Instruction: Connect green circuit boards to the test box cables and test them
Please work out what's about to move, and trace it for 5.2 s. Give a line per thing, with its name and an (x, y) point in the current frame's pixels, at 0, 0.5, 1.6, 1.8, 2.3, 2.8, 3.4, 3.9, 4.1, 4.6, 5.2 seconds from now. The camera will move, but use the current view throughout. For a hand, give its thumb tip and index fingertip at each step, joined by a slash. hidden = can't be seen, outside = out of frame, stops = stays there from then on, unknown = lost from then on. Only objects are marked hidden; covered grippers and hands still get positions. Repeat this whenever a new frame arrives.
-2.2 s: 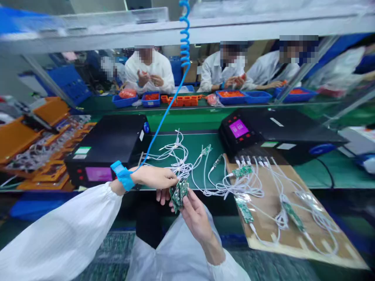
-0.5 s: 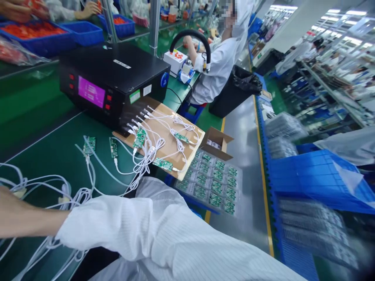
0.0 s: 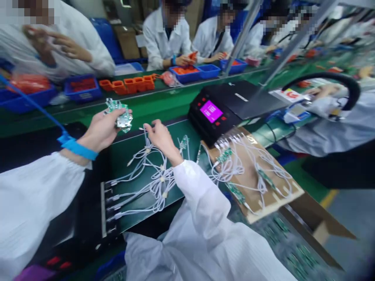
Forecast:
bunch of green circuit boards: (120, 114) hidden (110, 117) (110, 117) (109, 116) (112, 114) (115, 120) (111, 118) (109, 116) (110, 114) (120, 117)
white test cable: (146, 147) (148, 146) (141, 151) (140, 152) (140, 152) (141, 150) (141, 151) (143, 148) (143, 148) (146, 149) (139, 153)
right hand: (141, 125)/(145, 126) (135, 129)/(137, 132) (120, 131)/(125, 138) (120, 131)/(124, 137) (124, 126)/(126, 132) (128, 123)/(129, 129) (131, 124)/(132, 130) (133, 124)/(134, 129) (136, 125)/(137, 131) (148, 126)/(144, 132) (133, 128)/(131, 127)

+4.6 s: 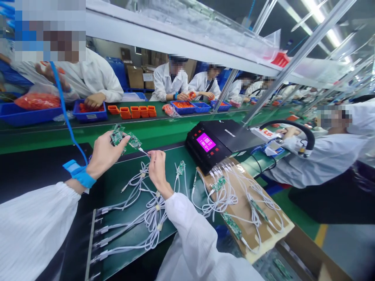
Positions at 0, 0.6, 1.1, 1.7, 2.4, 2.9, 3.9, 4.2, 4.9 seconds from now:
bunch of green circuit boards: (121, 138) (130, 141) (134, 143) (136, 146) (134, 141) (138, 146) (123, 144) (124, 152) (125, 155)
white test cable: (144, 172) (139, 175) (138, 177) (137, 178) (137, 177) (136, 180) stops
white test cable: hidden hidden hidden hidden hidden hidden (152, 171) (149, 170) (161, 161)
left hand: (129, 136)/(124, 139) (134, 143)/(133, 142) (134, 146)/(137, 146) (135, 148)/(140, 145) (137, 144)/(138, 144) (139, 149)/(143, 145) (131, 147)/(124, 151) (135, 148)/(124, 154) (136, 145)/(132, 151)
right hand: (152, 151)/(147, 155) (139, 152)/(137, 151) (139, 151)/(136, 150) (140, 149)/(138, 148) (142, 146)/(141, 145) (142, 149)/(140, 150) (146, 175)/(148, 170) (145, 171)/(144, 172) (157, 160)/(155, 159)

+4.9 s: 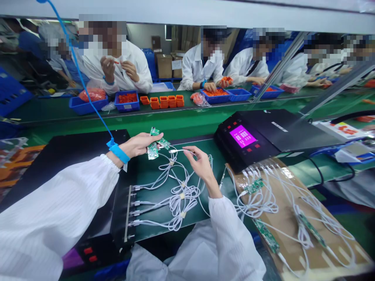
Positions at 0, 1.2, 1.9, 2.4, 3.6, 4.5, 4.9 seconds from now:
white test cable: (189, 152) (193, 155) (191, 154) (191, 154) (184, 157) (173, 150) (172, 149)
left hand: (166, 134)/(162, 140) (173, 143)/(166, 143) (174, 143)/(166, 143) (176, 144)/(165, 144) (171, 148)/(157, 148) (166, 150)/(156, 151) (166, 148)/(157, 152)
right hand: (185, 151)/(183, 149) (188, 151)/(183, 146) (185, 148)/(181, 151) (183, 146)/(180, 151) (158, 183)/(151, 185) (171, 158)/(168, 156) (168, 156)/(165, 153)

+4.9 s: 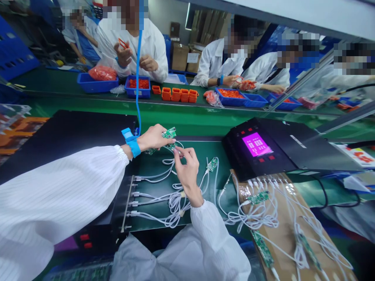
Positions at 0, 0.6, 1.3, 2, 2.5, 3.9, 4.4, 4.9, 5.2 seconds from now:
bunch of green circuit boards: (169, 134) (172, 133) (173, 131) (173, 133) (174, 132) (172, 126) (165, 133) (165, 138) (167, 137)
white test cable: (182, 145) (182, 145) (200, 158) (200, 167) (198, 163) (191, 166) (190, 166) (203, 151) (203, 151)
left hand: (175, 143)/(165, 145) (176, 140)/(170, 143) (176, 138)/(169, 142) (178, 140)/(171, 141) (174, 141)/(171, 144) (180, 132)/(170, 136) (178, 131)/(170, 135) (173, 142)/(168, 135) (174, 140)/(171, 136)
right hand: (176, 151)/(174, 148) (176, 148)/(173, 146) (175, 146)/(172, 146) (178, 146)/(175, 144) (175, 147)/(172, 146) (185, 138)/(183, 137) (186, 144)/(186, 141) (187, 157)/(184, 156) (184, 156)/(184, 158)

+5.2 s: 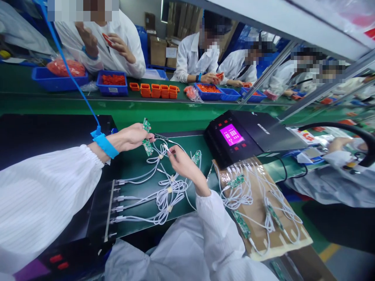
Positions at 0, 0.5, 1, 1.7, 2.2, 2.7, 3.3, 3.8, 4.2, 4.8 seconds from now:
bunch of green circuit boards: (147, 136) (156, 139) (161, 142) (162, 137) (162, 138) (161, 139) (161, 137) (161, 139) (162, 141) (161, 143)
white test cable: (169, 153) (180, 155) (188, 155) (180, 156) (180, 156) (179, 158) (178, 156) (182, 158) (182, 157) (179, 159)
left hand: (155, 138)/(152, 134) (166, 139)/(165, 138) (174, 140)/(165, 142) (170, 136)/(165, 139) (173, 139)/(163, 141) (173, 142)/(165, 143) (174, 141)/(165, 141) (174, 143)/(164, 143) (170, 145)/(163, 144) (173, 153)/(164, 154)
right hand: (167, 153)/(167, 155) (165, 152)/(175, 156) (171, 153)/(184, 155) (179, 152)/(173, 155) (179, 152)/(172, 156) (177, 153)/(169, 157) (177, 151)/(170, 155) (193, 168)/(196, 170) (196, 168)/(193, 169) (178, 162)/(177, 160)

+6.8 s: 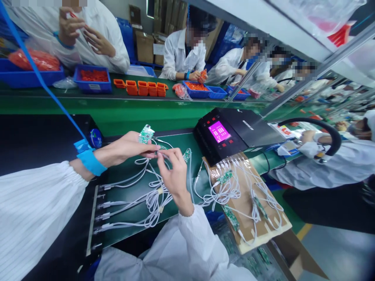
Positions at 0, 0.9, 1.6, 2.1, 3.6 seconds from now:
bunch of green circuit boards: (146, 135) (148, 134) (145, 132) (140, 121) (158, 154)
white test cable: (168, 158) (171, 156) (166, 155) (161, 151) hidden
left hand: (164, 153)/(153, 152) (166, 151)/(157, 149) (161, 148)/(154, 147) (148, 120)/(147, 134) (169, 158)/(158, 154)
right hand: (160, 155)/(157, 153) (168, 152)/(165, 150) (164, 150)/(161, 150) (157, 142)/(156, 142) (172, 175)/(164, 175)

